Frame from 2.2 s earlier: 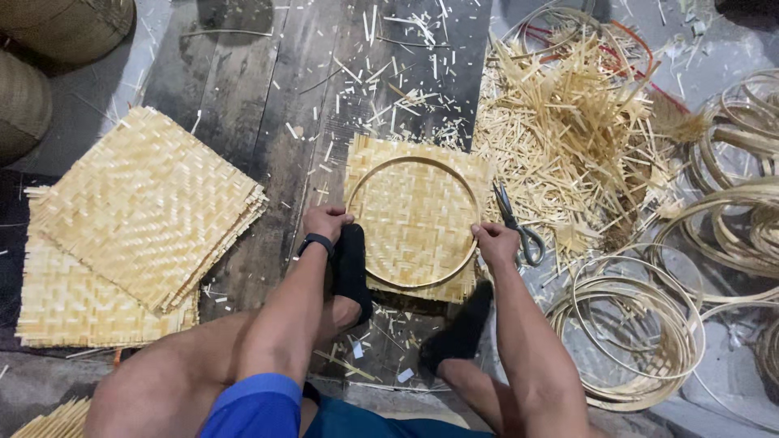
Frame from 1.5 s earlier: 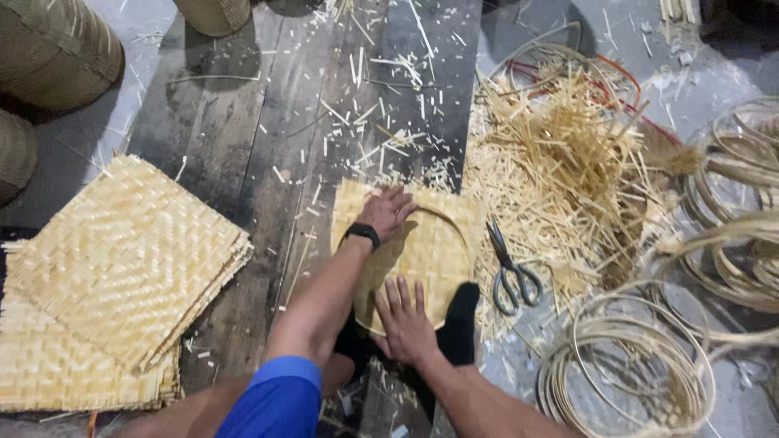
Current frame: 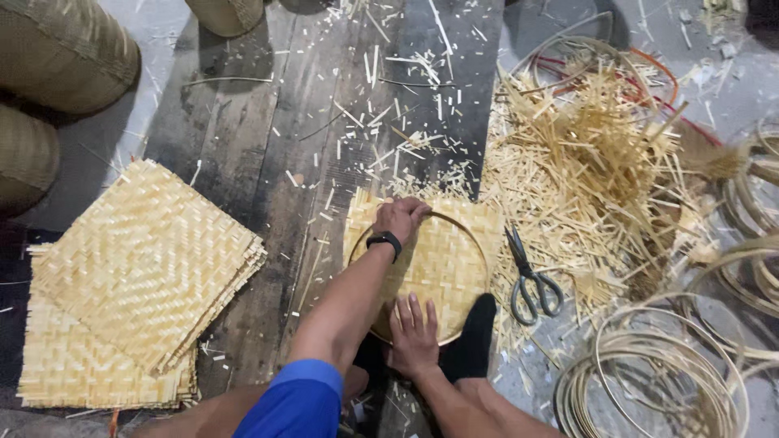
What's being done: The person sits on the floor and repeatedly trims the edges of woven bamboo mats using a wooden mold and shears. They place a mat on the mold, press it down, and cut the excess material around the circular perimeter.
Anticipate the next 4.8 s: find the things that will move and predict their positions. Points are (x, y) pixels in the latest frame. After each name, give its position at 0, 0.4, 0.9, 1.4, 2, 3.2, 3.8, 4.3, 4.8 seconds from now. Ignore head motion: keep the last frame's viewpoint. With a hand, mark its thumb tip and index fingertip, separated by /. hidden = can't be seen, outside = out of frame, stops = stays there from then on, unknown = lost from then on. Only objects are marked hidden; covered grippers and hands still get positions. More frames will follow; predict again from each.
woven bamboo mat: (422, 268) (422, 268) (427, 276) (423, 278) (427, 290) (416, 276) (415, 282) (423, 285) (428, 263)
bamboo hoop: (419, 277) (419, 281) (429, 279) (423, 279) (427, 291) (419, 277) (420, 282) (426, 284) (428, 266)
left hand: (426, 207)/(421, 206) (428, 211)/(426, 208) (435, 206)/(421, 214) (436, 205)/(415, 218) (437, 216)/(420, 225) (365, 227)/(359, 237) (353, 253)/(354, 267) (357, 255)/(349, 268) (377, 261)/(360, 252)
right hand: (384, 343)/(391, 303) (406, 293)/(411, 278) (454, 214)/(454, 216) (481, 231)/(473, 246) (491, 244)/(482, 262) (366, 213)/(375, 198) (355, 235)/(390, 230) (364, 234)/(381, 220) (559, 318)/(576, 303)

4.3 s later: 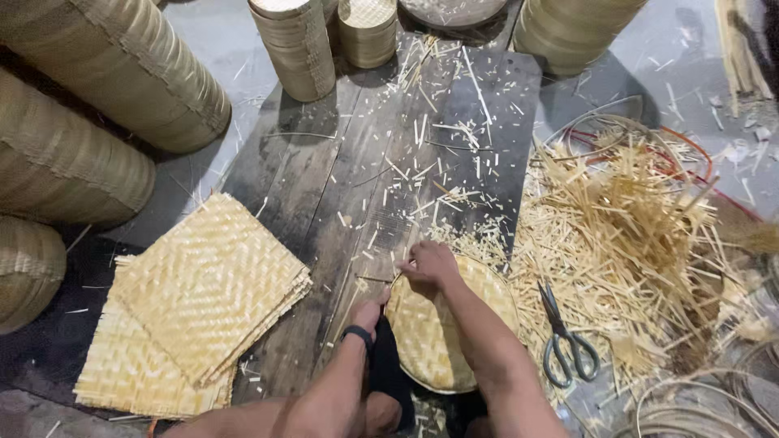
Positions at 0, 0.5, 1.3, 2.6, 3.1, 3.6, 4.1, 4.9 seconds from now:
woven bamboo mat: (448, 322) (454, 300) (445, 311) (470, 321) (466, 326) (465, 313) (460, 314) (456, 329)
bamboo hoop: (452, 322) (454, 302) (445, 314) (470, 321) (466, 326) (465, 313) (460, 314) (456, 329)
large metal shears: (561, 335) (561, 335) (561, 335) (561, 335) (560, 328) (552, 366) (538, 339) (540, 333)
left hand: (387, 290)/(378, 303) (407, 294)/(392, 285) (377, 275)/(385, 295) (442, 324)/(436, 290) (499, 313)/(460, 287) (501, 330)/(491, 293) (494, 337)/(487, 294) (477, 358)/(492, 316)
right hand: (397, 267)/(413, 256) (580, 353)/(597, 340) (513, 307)/(494, 304) (480, 317)/(486, 280) (566, 352)/(591, 344) (552, 377)/(567, 382) (540, 350)/(556, 348) (539, 346)/(561, 344)

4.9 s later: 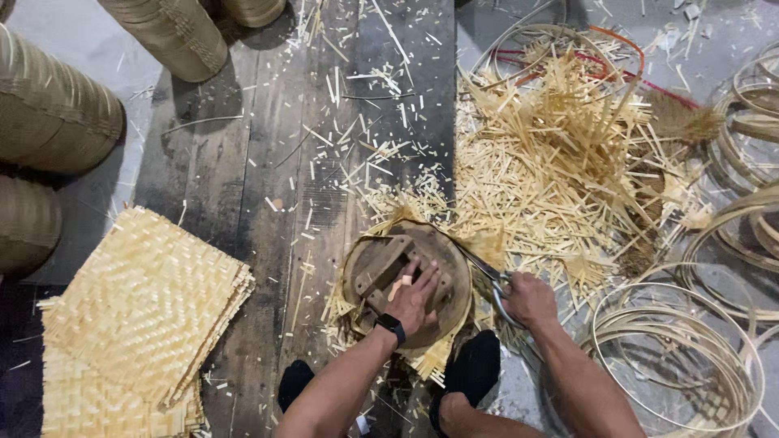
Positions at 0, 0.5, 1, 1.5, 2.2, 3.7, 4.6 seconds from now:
large metal shears: (493, 276) (492, 274) (489, 268) (483, 268) (476, 268) (478, 276) (475, 264)
left hand: (431, 315)/(439, 272) (423, 323)/(441, 284) (433, 322)/(418, 275) (444, 315)/(417, 272) (439, 336)/(426, 283) (454, 306)/(422, 258) (446, 322)/(433, 265)
right hand: (491, 291)/(514, 283) (500, 288)/(513, 282) (503, 281)/(510, 276) (490, 285)/(504, 281) (483, 279)/(497, 264) (478, 291)/(502, 269) (478, 275)/(497, 262)

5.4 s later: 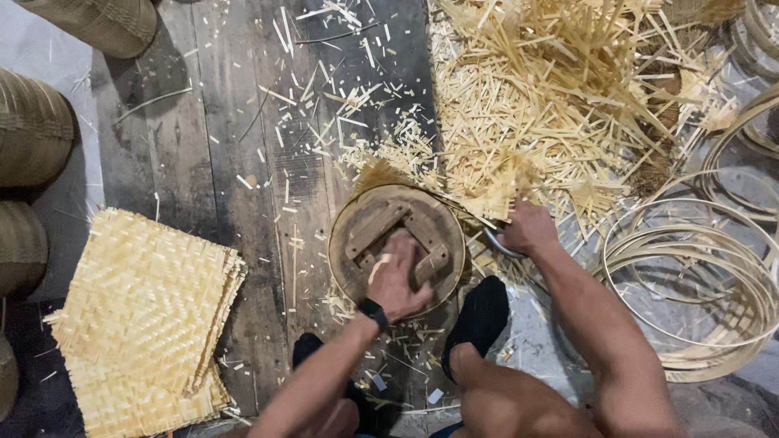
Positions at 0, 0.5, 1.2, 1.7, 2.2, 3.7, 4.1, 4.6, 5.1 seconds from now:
woven bamboo mat: (397, 249) (398, 251) (402, 250) (405, 250) (405, 255) (402, 259) (398, 259) (409, 262) (405, 263)
bamboo hoop: (397, 251) (398, 253) (402, 251) (405, 251) (405, 255) (402, 259) (398, 259) (409, 262) (405, 263)
round wooden mold: (397, 248) (398, 251) (402, 253) (406, 251) (407, 255) (402, 259) (398, 259) (409, 262) (405, 263)
large metal shears: (489, 221) (477, 213) (469, 210) (467, 209) (474, 210) (541, 245) (536, 182) (526, 200) (526, 200)
left hand: (428, 286)/(407, 233) (453, 266)/(409, 233) (449, 290)/(419, 241) (438, 301)/(421, 253) (422, 313)/(426, 261) (396, 310)/(417, 278) (409, 284)/(417, 265) (426, 195)/(418, 192) (424, 197)/(414, 186)
right hand: (501, 233)/(508, 216) (494, 226)/(508, 229) (476, 220)/(489, 201) (481, 219)/(491, 218) (481, 223)/(500, 204) (532, 255)/(539, 255) (533, 186)/(549, 192) (458, 229)/(463, 228) (454, 227)/(463, 233)

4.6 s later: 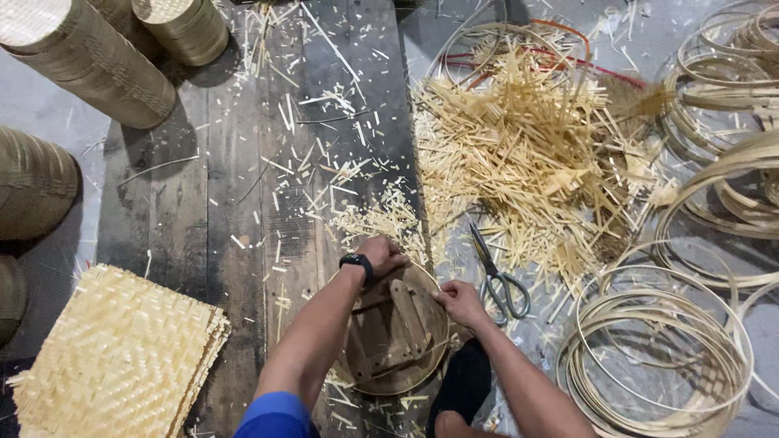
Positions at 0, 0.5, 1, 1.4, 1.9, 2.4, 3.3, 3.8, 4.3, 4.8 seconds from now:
woven bamboo mat: (387, 327) (384, 328) (383, 313) (382, 309) (388, 293) (388, 285) (384, 272) (338, 289) (324, 250) (268, 59)
bamboo hoop: (387, 327) (384, 328) (383, 313) (382, 309) (388, 293) (388, 285) (389, 278) (338, 289) (323, 250) (267, 61)
round wooden mold: (387, 327) (384, 328) (383, 313) (382, 309) (388, 293) (388, 284) (397, 277) (444, 320) (439, 336) (412, 297)
thin bamboo strip: hidden hidden hidden hidden (404, 332) (402, 328) hidden hidden (330, 363) (330, 363)
left hand: (404, 261)/(397, 258) (402, 263)/(393, 253) (346, 263)/(334, 269) (334, 279)/(324, 282) (335, 296)/(327, 303) (360, 330)/(355, 343) (358, 302)/(343, 286) (277, 289)/(284, 291) (319, 295)/(335, 298) (298, 289)/(285, 277)
right hand: (435, 294)/(439, 294) (431, 293)/(439, 298) (440, 298)/(446, 302) (441, 301)/(449, 308) (445, 282)/(451, 280) (449, 297)/(453, 303) (386, 279)/(386, 268) (488, 318)/(454, 305) (477, 327)/(453, 315) (460, 290)/(433, 281)

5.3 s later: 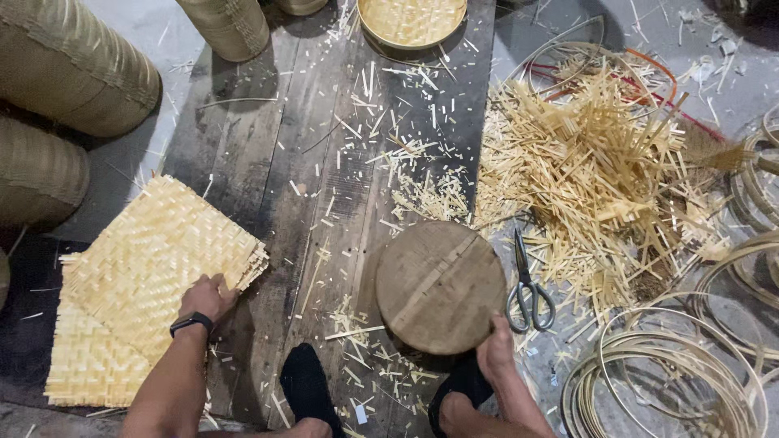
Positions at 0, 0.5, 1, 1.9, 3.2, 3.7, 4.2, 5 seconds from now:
round wooden mold: (441, 287) (409, 271) (409, 271) (409, 271) hidden hidden hidden hidden
woven bamboo mat: (164, 270) (165, 268) (166, 260) (157, 267) (412, 269) (414, 260) (419, 259) (411, 272)
left hand: (238, 292)/(221, 272) (225, 312)/(195, 295) (231, 300)/(200, 283) (232, 282)/(223, 282) (352, 274)/(345, 275) (357, 277)/(350, 277) (371, 282)/(368, 282) (350, 274)/(328, 267)
right hand: (495, 311)/(484, 297) (451, 323)/(439, 333) (454, 326)/(443, 334) (453, 328)/(443, 335) (469, 298)/(475, 295) (411, 302)/(415, 270) (411, 306)/(416, 271) (594, 351)/(623, 344)

